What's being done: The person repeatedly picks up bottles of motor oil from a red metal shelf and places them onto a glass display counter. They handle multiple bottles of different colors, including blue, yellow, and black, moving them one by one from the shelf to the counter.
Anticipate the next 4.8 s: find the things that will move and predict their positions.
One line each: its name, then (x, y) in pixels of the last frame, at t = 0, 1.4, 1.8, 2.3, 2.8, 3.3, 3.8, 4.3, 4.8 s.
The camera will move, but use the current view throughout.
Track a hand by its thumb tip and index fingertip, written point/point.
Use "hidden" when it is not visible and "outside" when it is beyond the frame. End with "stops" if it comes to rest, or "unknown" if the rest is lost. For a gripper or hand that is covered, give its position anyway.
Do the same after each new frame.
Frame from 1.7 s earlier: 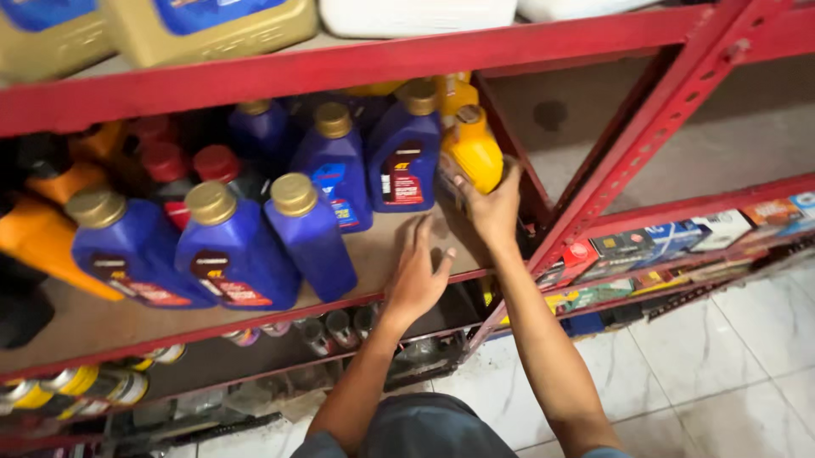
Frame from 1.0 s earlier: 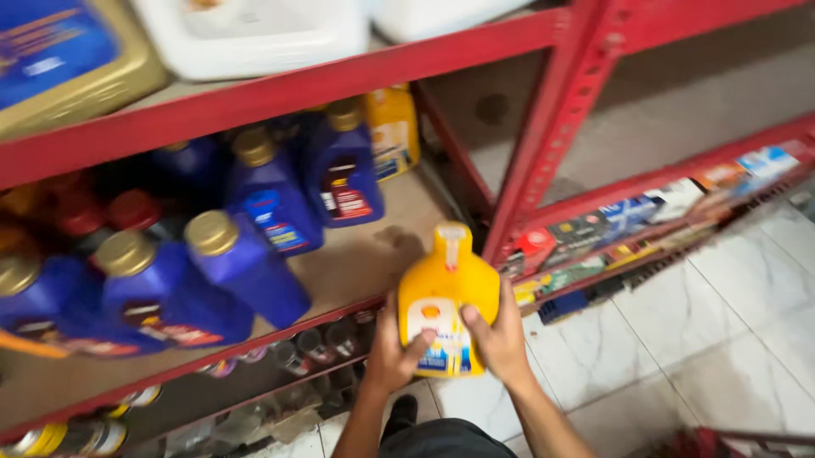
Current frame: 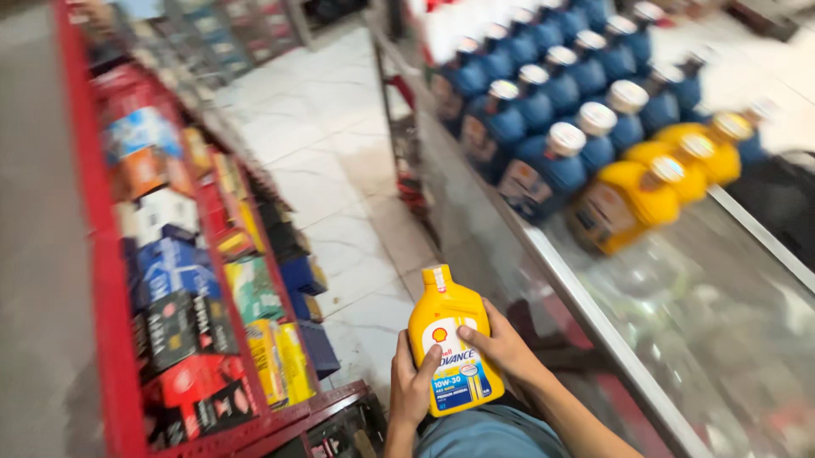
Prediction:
yellow Shell Advance oil bottle: (452, 346) (587, 225) (584, 197) stops
left hand: (439, 348)/(433, 336) (628, 246)/(589, 190) (519, 293)/(479, 255) outside outside outside outside outside outside
right hand: (461, 328)/(458, 302) (580, 277)/(589, 266) (519, 300)/(534, 300) (385, 424)/(378, 412) outside outside outside outside outside

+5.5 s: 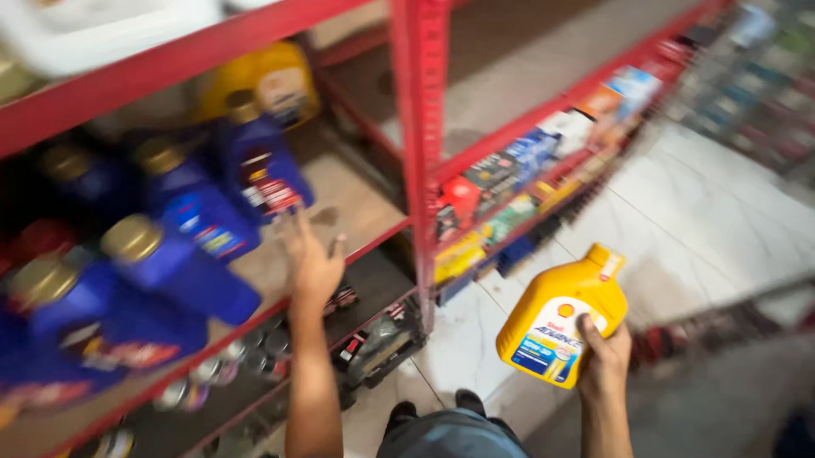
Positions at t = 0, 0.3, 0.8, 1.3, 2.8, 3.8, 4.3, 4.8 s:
yellow Shell Advance oil bottle: (560, 319) (602, 402) outside outside outside stops
left hand: (344, 239)/(295, 203) (375, 249)/(366, 227) outside outside outside (338, 243)/(335, 237) (318, 208)/(281, 186) (283, 177)/(248, 164)
right hand: (585, 316)/(592, 293) (624, 402)/(640, 386) outside outside outside (508, 309)/(506, 303) (450, 193)/(451, 187) (371, 66)/(374, 63)

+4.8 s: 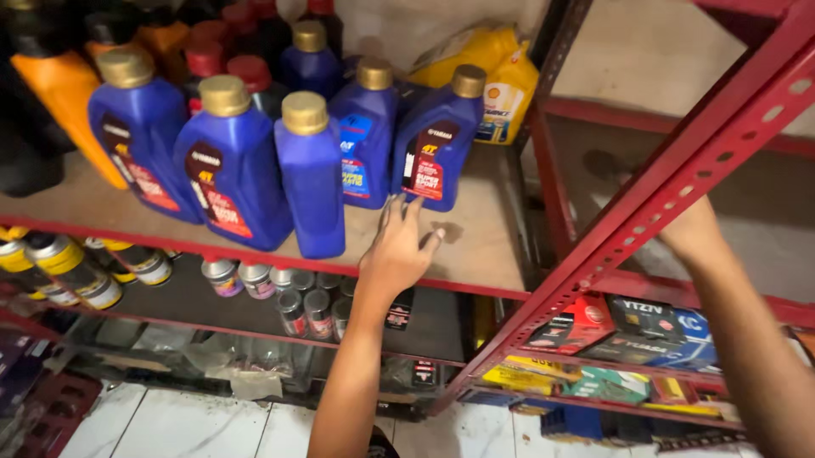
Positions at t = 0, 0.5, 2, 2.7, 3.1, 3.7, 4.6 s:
yellow Shell Advance oil bottle: (504, 97) (494, 91) (709, 223) (558, 413) outside outside outside
left hand: (440, 234)/(419, 195) (436, 216)/(413, 175) (439, 235)/(420, 199) (520, 411)/(538, 356) outside/(551, 445) outside outside
right hand: (625, 185)/(629, 182) (514, 94)/(525, 55) (726, 204)/(748, 193) (545, 424)/(602, 397) outside outside outside

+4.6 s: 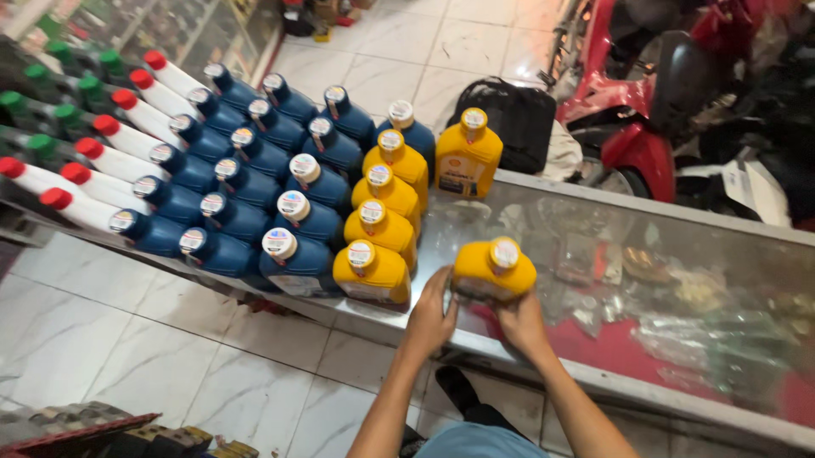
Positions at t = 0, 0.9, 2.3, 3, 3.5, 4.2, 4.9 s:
yellow Shell Advance oil bottle: (493, 271) (459, 180) hidden hidden hidden hidden hidden
left hand: (455, 293)/(446, 263) (455, 286)/(444, 259) (378, 433)/(373, 422) outside outside outside outside
right hand: (488, 298)/(498, 274) (458, 212)/(478, 179) (379, 303)/(381, 286) outside outside outside outside

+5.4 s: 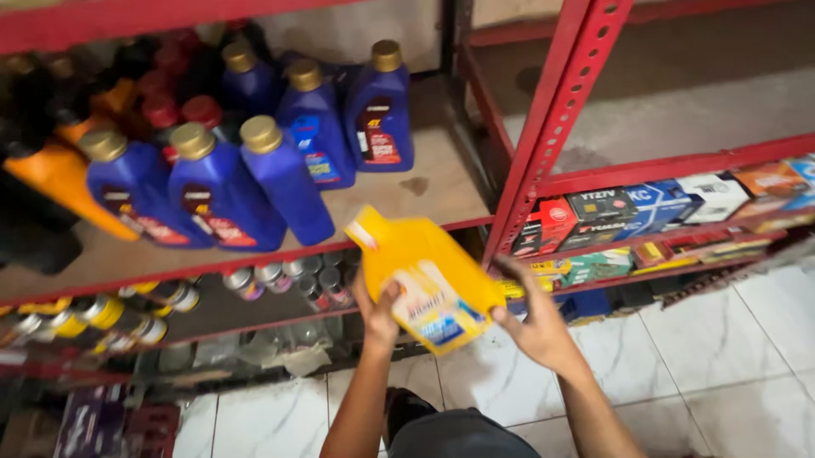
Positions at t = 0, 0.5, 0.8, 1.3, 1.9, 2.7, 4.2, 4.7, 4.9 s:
yellow Shell Advance oil bottle: (427, 280) (424, 401) (446, 446) outside outside outside stops
blue Yamalube oil bottle with gold cap: (379, 112) (379, 112) (379, 112) hidden hidden hidden (386, 155) (423, 171) (478, 192)
left hand: (394, 283)/(377, 252) (416, 395)/(428, 365) (444, 438)/(462, 420) outside outside outside (399, 223)/(361, 194) (357, 209)/(356, 188) (382, 215)/(364, 200)
right hand: (493, 311)/(503, 263) (431, 402)/(443, 380) (454, 451)/(475, 444) outside outside outside (389, 184)/(410, 149) (406, 203)/(427, 157) (462, 236)/(471, 179)

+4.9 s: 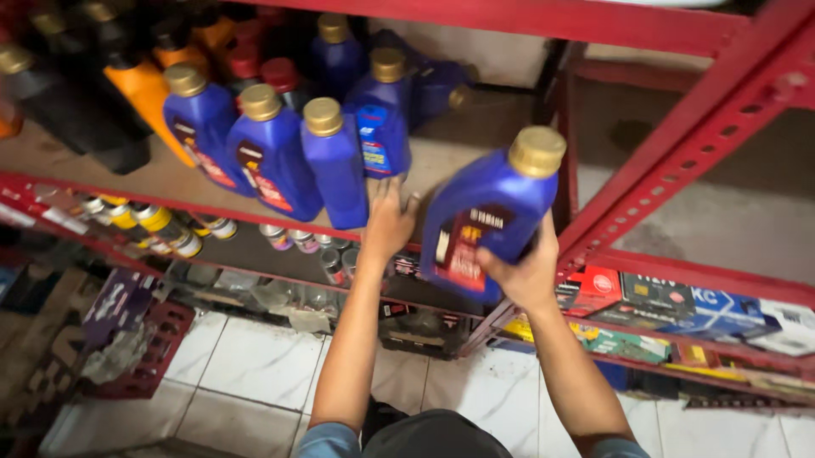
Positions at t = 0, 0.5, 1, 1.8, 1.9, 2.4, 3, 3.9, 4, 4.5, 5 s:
blue Yamalube oil bottle with gold cap: (490, 223) (576, 412) outside outside outside outside outside outside outside outside hidden
left hand: (414, 192)/(403, 170) (460, 215)/(444, 181) (488, 288)/(497, 264) outside outside outside outside outside outside outside (448, 433)/(455, 429)
right hand: (474, 250)/(510, 194) (612, 432)/(602, 402) outside outside outside outside outside outside outside outside outside

